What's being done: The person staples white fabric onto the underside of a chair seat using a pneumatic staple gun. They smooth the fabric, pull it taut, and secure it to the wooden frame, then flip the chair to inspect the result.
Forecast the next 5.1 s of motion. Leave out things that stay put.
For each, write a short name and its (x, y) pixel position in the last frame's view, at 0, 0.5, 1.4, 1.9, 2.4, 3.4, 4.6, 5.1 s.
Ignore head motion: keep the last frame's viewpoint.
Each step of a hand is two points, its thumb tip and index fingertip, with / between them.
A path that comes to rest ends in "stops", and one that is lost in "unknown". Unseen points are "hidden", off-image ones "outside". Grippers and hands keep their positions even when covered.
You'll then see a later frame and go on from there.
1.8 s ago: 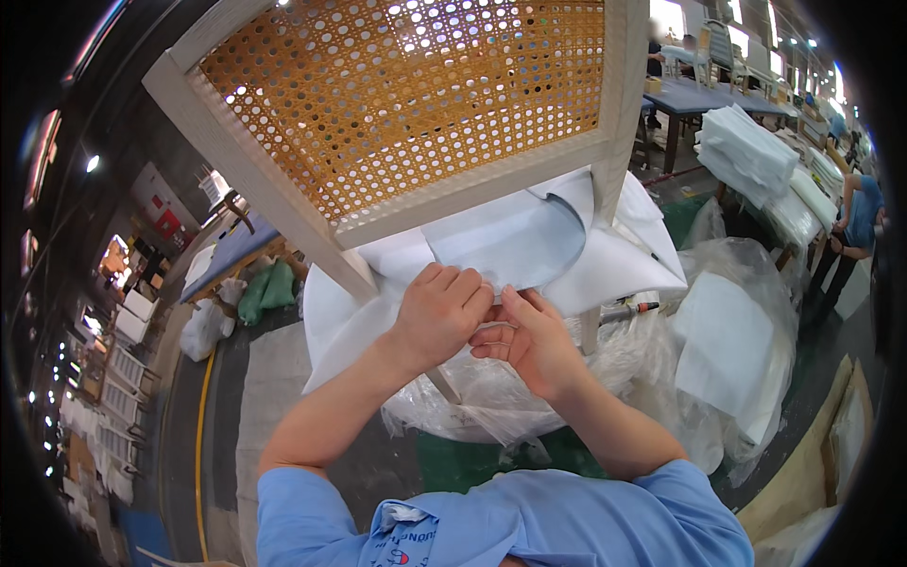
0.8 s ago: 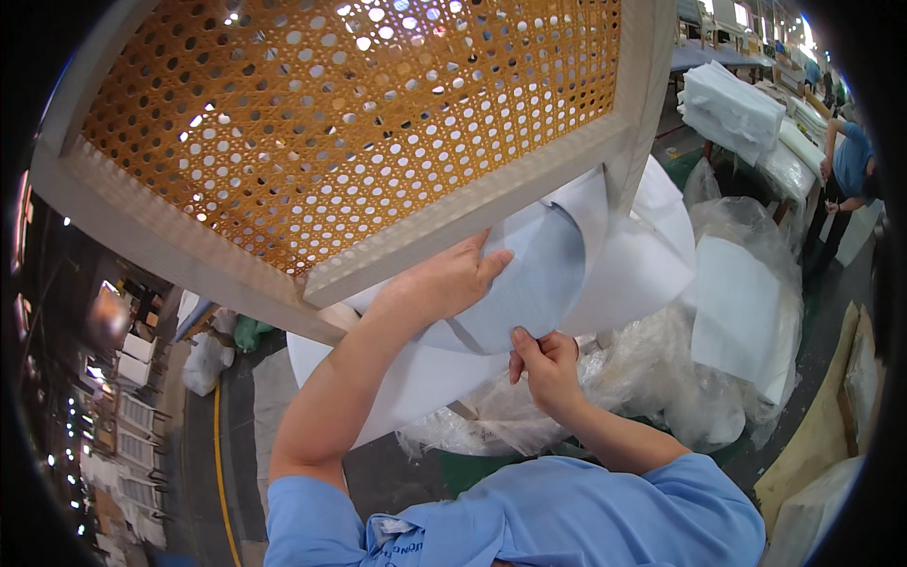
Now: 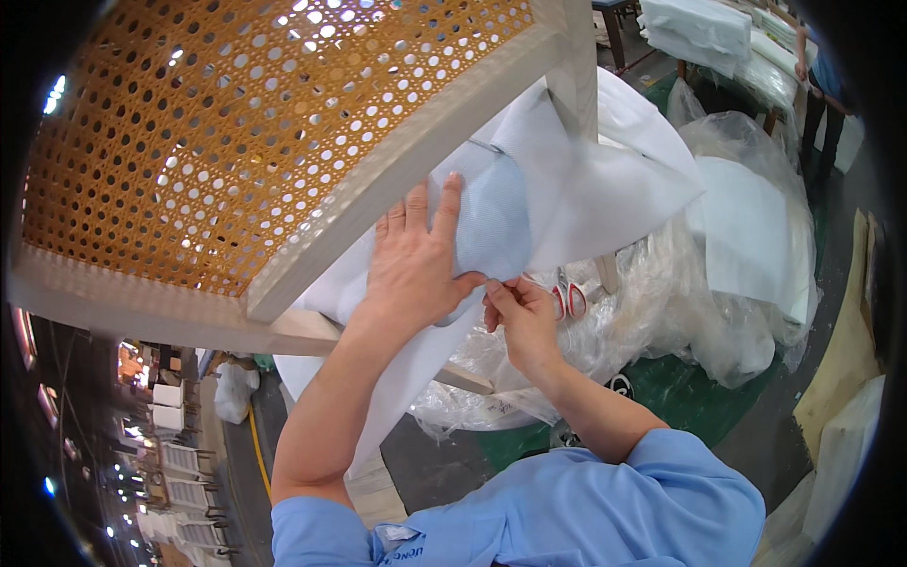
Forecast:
white upholstery fabric: (482, 220) (487, 218) (484, 214) (488, 228) (471, 223) (483, 203) stops
left hand: (469, 275)/(449, 175) (473, 277)/(451, 185) (474, 312)/(459, 197) (437, 285)/(451, 232) (455, 305)/(485, 267) (473, 279)/(462, 192) stops
right hand: (492, 282)/(486, 288) (488, 281)/(481, 287) (488, 296)/(485, 317) (495, 303)/(493, 333) (497, 295)/(495, 319) (482, 276)/(478, 285) stops

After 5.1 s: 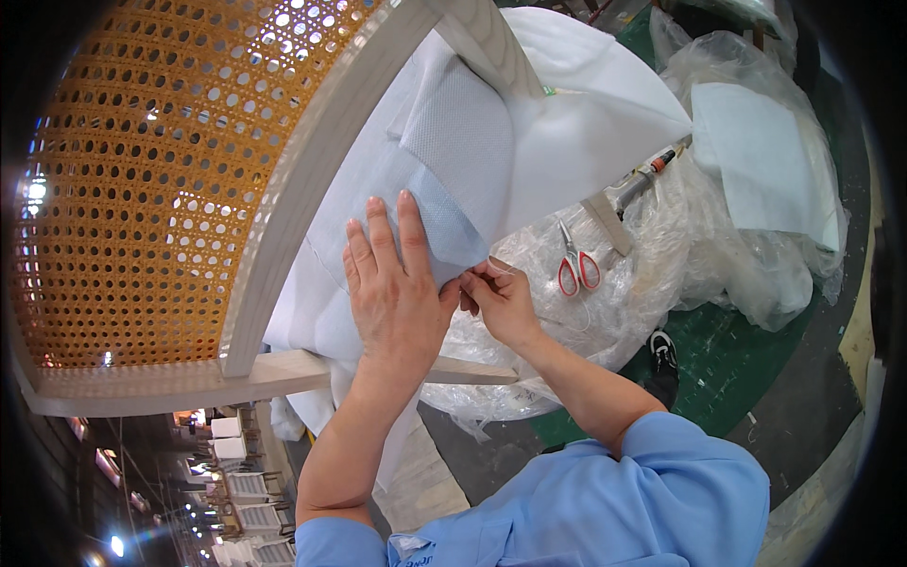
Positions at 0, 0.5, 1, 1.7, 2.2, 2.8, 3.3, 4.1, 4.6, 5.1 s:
white upholstery fabric: (442, 191) (441, 199) (454, 185) (437, 213) (433, 212) (430, 205) (429, 190) stops
pneumatic staple gun: (635, 184) (635, 184) (640, 192) (645, 199) (659, 187) (588, 401) (528, 378) (526, 360) (528, 368) (528, 359)
left hand: (447, 281)/(400, 197) (448, 282)/(397, 201) (440, 289)/(394, 219) (445, 283)/(403, 233) (443, 280)/(404, 229) (444, 274)/(409, 217) (447, 268)/(414, 213) stops
right hand: (463, 273)/(457, 280) (460, 276)/(454, 281) (625, 274)/(625, 281) (620, 161)/(628, 153) (637, 202)/(642, 193) (541, 353)/(540, 312) (510, 329)/(500, 294) stops

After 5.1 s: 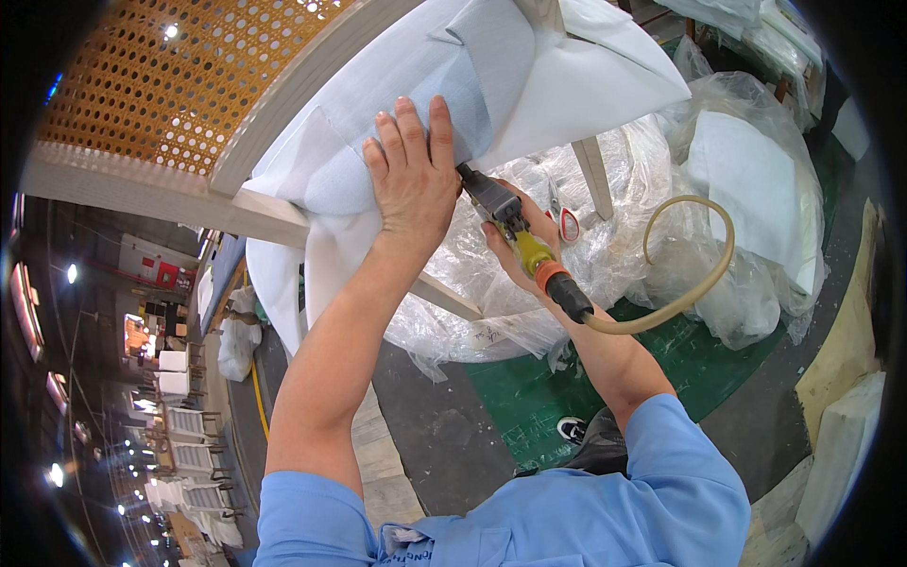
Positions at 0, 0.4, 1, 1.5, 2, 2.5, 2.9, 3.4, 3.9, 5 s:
white upholstery fabric: (456, 88) (457, 86) (457, 84) (458, 83) (459, 82) (458, 82) (455, 85) (452, 104) (456, 109) (404, 170)
pneumatic staple gun: (517, 230) (518, 227) (518, 217) (527, 212) (524, 211) (524, 213) (523, 211) (571, 253) (660, 238) hidden
left hand: (445, 169)/(435, 98) (447, 170)/(437, 98) (437, 156)/(438, 103) (443, 171)/(435, 99) (444, 169)/(437, 98) (443, 169)/(436, 98) (440, 169)/(434, 99) (445, 172)/(428, 102) (450, 168)/(427, 99) (654, 270)/(629, 251)
right hand: (489, 240)/(494, 197) (491, 237)/(492, 196) (496, 224)/(493, 195) (492, 223)/(495, 199) (492, 222)/(496, 197) (492, 220)/(494, 198) (487, 218)/(488, 196) (534, 265)/(551, 233) (614, 251)/(631, 220) (573, 143)/(568, 156)

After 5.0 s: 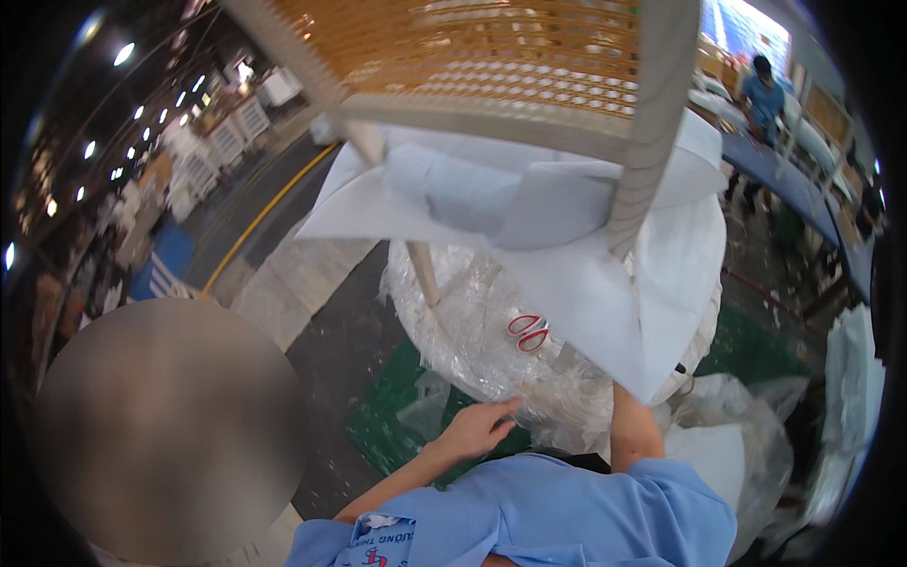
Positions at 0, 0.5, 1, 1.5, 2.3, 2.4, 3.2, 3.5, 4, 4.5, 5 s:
white upholstery fabric: (510, 206) (510, 206) (510, 206) (507, 158) (489, 191) (488, 191) (468, 164) (470, 160) (465, 163) (462, 158) (457, 142)
pneumatic staple gun: hidden (635, 362) (670, 322) stops
left hand: (510, 425)/(518, 397) (463, 483)/(459, 460) (675, 372)/(691, 313) (700, 199)/(705, 193) (645, 109)/(616, 86) (638, 112)/(607, 87) (626, 184)/(621, 113) (628, 181)/(620, 112) (635, 174)/(617, 107) (637, 173)/(619, 106) (635, 190)/(662, 131)
right hand: (621, 314)/(610, 315) (670, 325)/(666, 332) (740, 197)/(730, 204) (712, 183)/(699, 198) (663, 197)/(653, 207) (660, 198)/(651, 208) (615, 201)/(610, 211) (617, 199)/(612, 205) (618, 198)/(612, 204) (611, 190)/(602, 195) (607, 190)/(601, 194)

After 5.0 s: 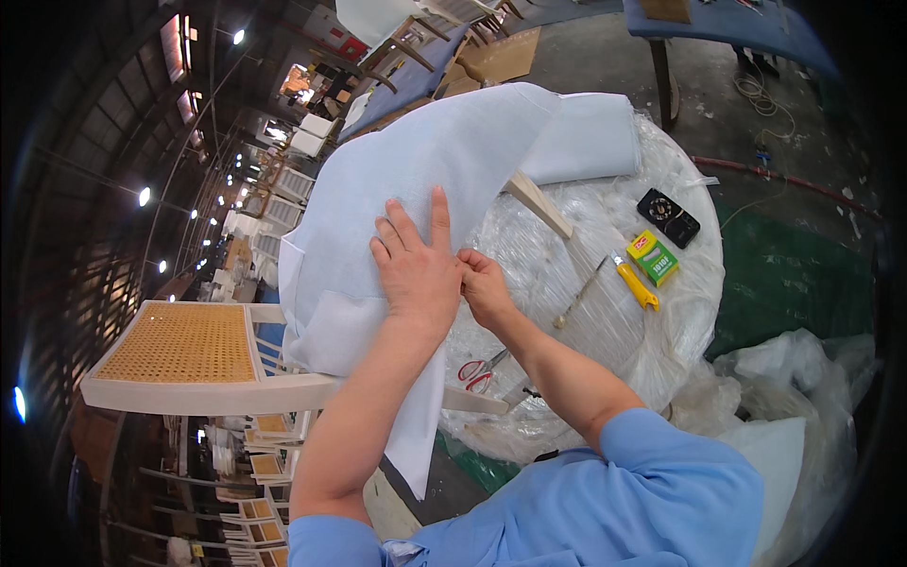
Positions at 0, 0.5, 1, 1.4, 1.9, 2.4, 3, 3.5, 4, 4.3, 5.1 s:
white upholstery fabric: (397, 198) (389, 198) (374, 255) (372, 241) (410, 196) (416, 195) (415, 200) (416, 197) (405, 200) (400, 201) (371, 248)
pneumatic staple gun: (527, 390) (527, 390) (527, 390) (565, 400) (607, 357) (600, 322) (525, 299) (520, 295) (511, 291) (564, 315) (604, 357)
left hand: (451, 263)/(429, 186) (446, 252)/(444, 188) (443, 228)/(457, 178) (442, 225)/(453, 172) (439, 253)/(446, 185) (434, 258)/(441, 189) (433, 262)/(441, 191) (439, 264)/(445, 193) (439, 265)/(441, 192) (424, 277)/(380, 214) (355, 485)/(399, 455)
right hand: (451, 255)/(447, 261) (449, 249)/(444, 252) (544, 381)/(543, 385) (577, 367)/(582, 370) (585, 356)/(601, 341) (537, 336)/(550, 299) (488, 312)/(482, 272) (485, 308)/(477, 269) (486, 300)/(479, 267) (528, 322)/(541, 296) (590, 341)/(600, 337)

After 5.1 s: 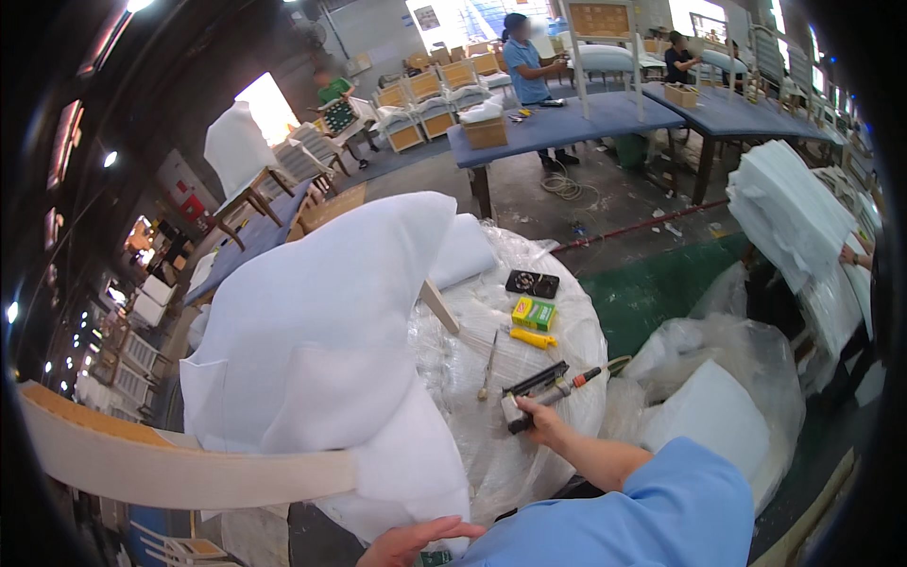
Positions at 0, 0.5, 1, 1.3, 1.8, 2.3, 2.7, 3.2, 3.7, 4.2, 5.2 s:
wooden chair with cane back: (269, 468) (269, 468) (269, 468) (269, 468) (269, 468) (257, 453) (250, 448) (253, 438) (241, 403) stops
left hand: outside/(454, 517) (235, 533)/(240, 505) (149, 528)/(146, 506) (143, 460)/(138, 446) (142, 422)/(147, 402) (140, 427)/(146, 412) (143, 434)/(145, 421) (143, 430)/(141, 420) (226, 534)/(221, 525) outside/(267, 566) (220, 373)/(233, 372)
right hand: (515, 399)/(519, 395) (518, 412)/(526, 438) (516, 429)/(532, 448) (461, 484)/(448, 438) (418, 492)/(412, 464) (416, 496)/(407, 471) (420, 496)/(410, 475) (428, 490)/(418, 460) (592, 444)/(596, 416) (332, 531)/(325, 495) (216, 508)/(243, 498)

